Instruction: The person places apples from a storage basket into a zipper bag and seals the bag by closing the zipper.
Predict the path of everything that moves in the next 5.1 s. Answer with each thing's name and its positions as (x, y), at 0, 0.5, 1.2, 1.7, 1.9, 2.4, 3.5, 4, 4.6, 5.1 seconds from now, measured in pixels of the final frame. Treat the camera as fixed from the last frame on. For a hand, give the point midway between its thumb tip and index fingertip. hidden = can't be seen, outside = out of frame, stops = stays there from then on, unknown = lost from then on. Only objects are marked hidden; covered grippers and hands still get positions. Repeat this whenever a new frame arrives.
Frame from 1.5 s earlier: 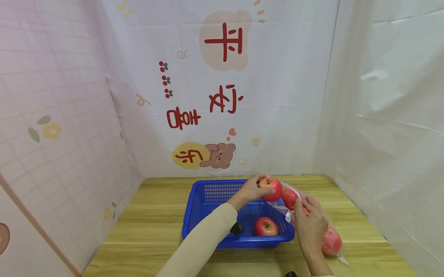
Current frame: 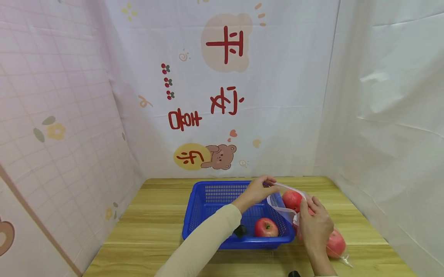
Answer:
left hand: (280, 187) (271, 187) (261, 194) (259, 196) (259, 197) (262, 210) (269, 223) (269, 227) stops

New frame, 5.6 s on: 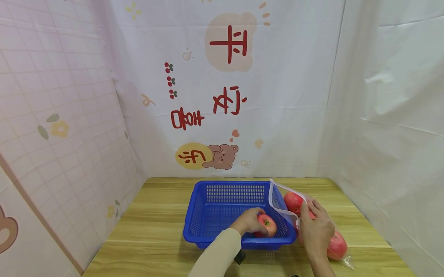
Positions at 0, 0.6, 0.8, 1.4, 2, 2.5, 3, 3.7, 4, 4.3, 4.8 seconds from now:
red apple: (266, 226) (259, 206) (260, 200) (277, 197) (294, 203) (295, 205) (295, 205) hidden hidden hidden hidden
left hand: (268, 226) (262, 205) (263, 198) (278, 193) (290, 192) (277, 185) (266, 180) (266, 181) (267, 183) (266, 185) (269, 189)
right hand: (309, 202) (309, 202) (309, 202) (308, 202) (310, 202) (310, 202) (301, 207) (294, 214) (297, 217) (300, 222) (312, 226)

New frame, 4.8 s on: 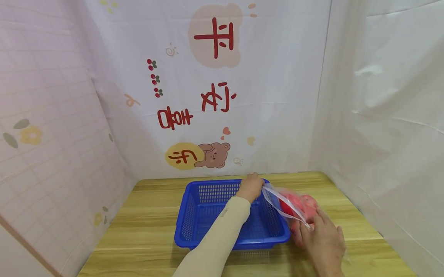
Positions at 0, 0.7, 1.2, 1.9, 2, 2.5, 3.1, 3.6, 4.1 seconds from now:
clear zipper bag: (301, 212) (301, 213) (314, 204) (316, 206) stops
left hand: (262, 187) (271, 181) (280, 168) (281, 165) (280, 164) (280, 162) (281, 158) (308, 159) (343, 174)
right hand: (305, 224) (320, 214) (354, 191) (367, 184) (367, 182) (368, 186) stops

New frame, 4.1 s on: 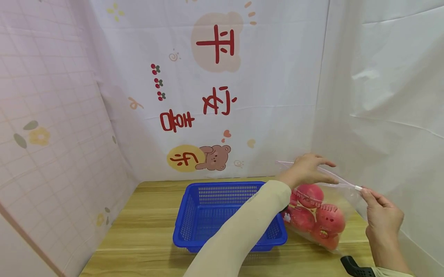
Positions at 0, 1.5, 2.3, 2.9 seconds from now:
left hand: (340, 175) (358, 192) (346, 189) (331, 184)

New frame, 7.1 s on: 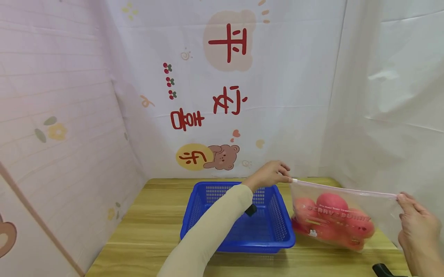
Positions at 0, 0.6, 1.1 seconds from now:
clear zipper bag: (336, 215) (338, 225) (331, 217)
right hand: (398, 193) (394, 185) unknown

